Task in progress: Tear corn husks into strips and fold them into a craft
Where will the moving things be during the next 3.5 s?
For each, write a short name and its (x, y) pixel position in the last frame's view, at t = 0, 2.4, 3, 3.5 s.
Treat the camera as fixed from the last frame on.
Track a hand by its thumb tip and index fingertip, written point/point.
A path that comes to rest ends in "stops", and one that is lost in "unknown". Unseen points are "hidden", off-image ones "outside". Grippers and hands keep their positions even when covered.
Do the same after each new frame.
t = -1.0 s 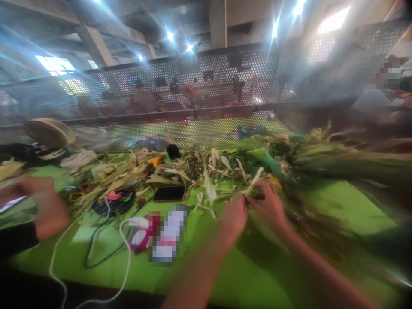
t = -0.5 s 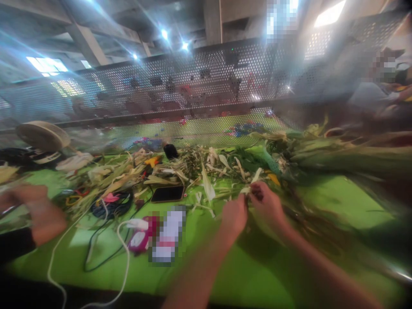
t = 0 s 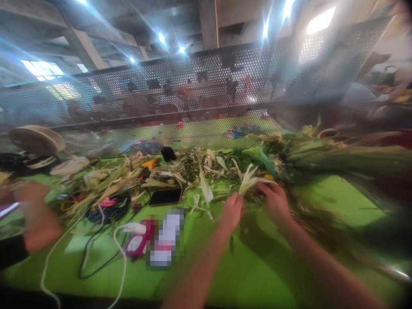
left hand: (242, 196)/(243, 204) (246, 197)/(248, 198) (246, 196)/(252, 198) (252, 199)/(252, 201)

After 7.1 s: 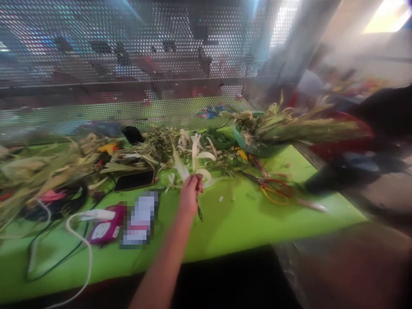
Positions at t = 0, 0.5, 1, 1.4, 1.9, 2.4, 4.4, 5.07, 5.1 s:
pale corn husk craft: (196, 170) (191, 170) (176, 170) (170, 171) (168, 170) (169, 170) (187, 189) stops
yellow-handled scissors: (269, 185) (269, 185) (269, 185) hidden hidden hidden hidden (242, 197) (241, 196)
left hand: (199, 175)/(200, 179) (195, 174)/(197, 178) (178, 172)/(182, 177) (170, 173)/(177, 178) (171, 173)/(176, 180) (172, 173)/(177, 179) (190, 196)/(192, 201) stops

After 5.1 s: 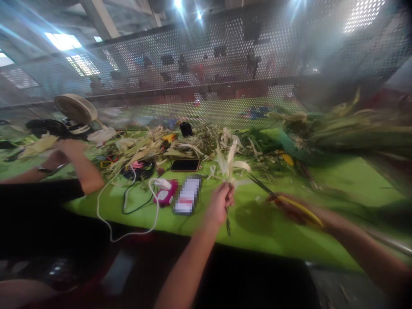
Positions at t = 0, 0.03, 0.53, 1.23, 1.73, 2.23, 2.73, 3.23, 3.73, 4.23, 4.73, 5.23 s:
pale corn husk craft: (229, 177) (229, 177) (230, 177) (244, 176) (248, 179) (256, 185) (292, 214) (255, 182) (263, 182) (258, 181) (257, 174) (258, 182)
yellow-handled scissors: (282, 201) (281, 200) (269, 193) (294, 194) (317, 199) stops
left hand: (232, 183)/(233, 189) (232, 183)/(233, 189) (232, 184)/(233, 191) (244, 181)/(245, 188) (249, 184)/(251, 190) (250, 192)/(255, 199) (270, 207)/(269, 216) (247, 181)/(245, 182) (250, 180)/(251, 181) (249, 180)/(250, 180) (245, 180)/(246, 182) (255, 190)/(257, 192)
right hand: (281, 204)/(270, 200) (280, 203)/(269, 200) (266, 192)/(259, 197) (283, 196)/(278, 193) (260, 190)/(262, 194) (271, 191)/(265, 193) (267, 194)/(266, 195) (252, 194)/(254, 196) (263, 182)/(263, 180) (263, 183)/(265, 187) (261, 187)/(259, 189) (259, 178)/(258, 180)

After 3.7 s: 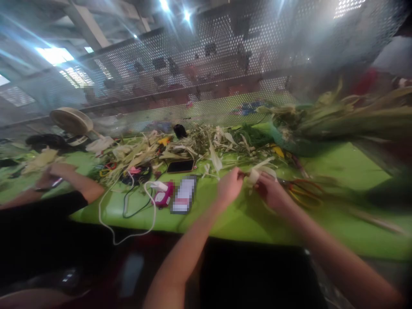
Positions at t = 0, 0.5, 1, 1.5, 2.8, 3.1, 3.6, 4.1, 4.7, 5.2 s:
pale corn husk craft: (254, 176) (249, 176) (248, 169) (249, 176) (247, 175) (244, 174) (249, 174) (246, 172) (245, 177) (245, 182)
left hand: (242, 175)/(243, 176) (242, 175)/(243, 176) (238, 176)/(239, 177) (246, 184)/(249, 186) (244, 182)/(247, 184) (239, 175)/(238, 179) (243, 179)/(240, 185) (242, 178)/(239, 183) (242, 181)/(240, 184) (243, 191)/(242, 183)
right hand: (253, 176)/(254, 174) (253, 177)/(255, 181) (252, 181)/(250, 183) (249, 172)/(248, 175) (247, 171)/(248, 173) (251, 168)/(247, 162) (246, 180)/(242, 178) (248, 182)/(246, 185) (247, 176)/(245, 178) (246, 179)/(243, 182)

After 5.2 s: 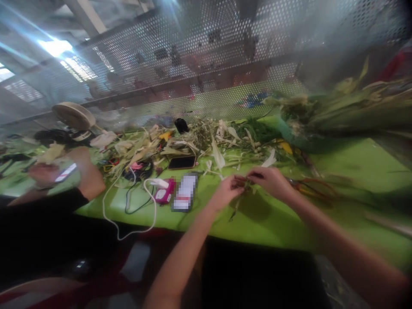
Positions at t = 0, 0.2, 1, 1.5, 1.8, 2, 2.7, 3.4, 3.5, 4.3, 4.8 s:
left hand: (247, 190)/(245, 182) (246, 193)/(251, 185) (251, 190)/(254, 189) (245, 178)/(243, 180) (248, 180)/(246, 180) (248, 183)/(245, 180) (253, 187)/(251, 185) (249, 186)/(247, 184) (248, 186)/(246, 184) (244, 183)/(248, 181) (246, 182)/(249, 182)
right hand: (250, 177)/(247, 180) (250, 179)/(248, 182) (253, 183)/(249, 186) (252, 180)/(249, 181) (254, 179)/(254, 181) (253, 181)/(257, 185) (254, 177)/(250, 177) (253, 184)/(254, 188) (253, 182)/(253, 185) (252, 184)/(250, 185) (254, 182)/(249, 182)

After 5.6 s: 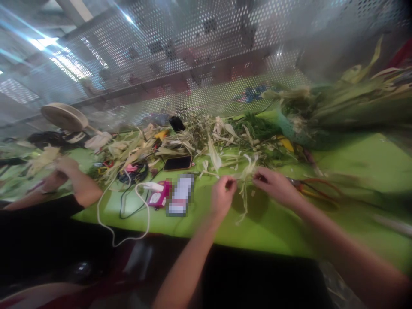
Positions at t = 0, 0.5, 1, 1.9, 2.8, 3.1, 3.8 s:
left hand: (238, 182)/(237, 184) (239, 183)/(236, 186) (235, 179)/(234, 185) (246, 187)/(244, 186) (241, 188)/(241, 186) stops
right hand: (254, 180)/(256, 184) (250, 179)/(254, 181) (246, 183)/(251, 186) (249, 183)/(246, 183) (248, 187)/(246, 189) (249, 188)/(249, 191) (251, 183)/(248, 183)

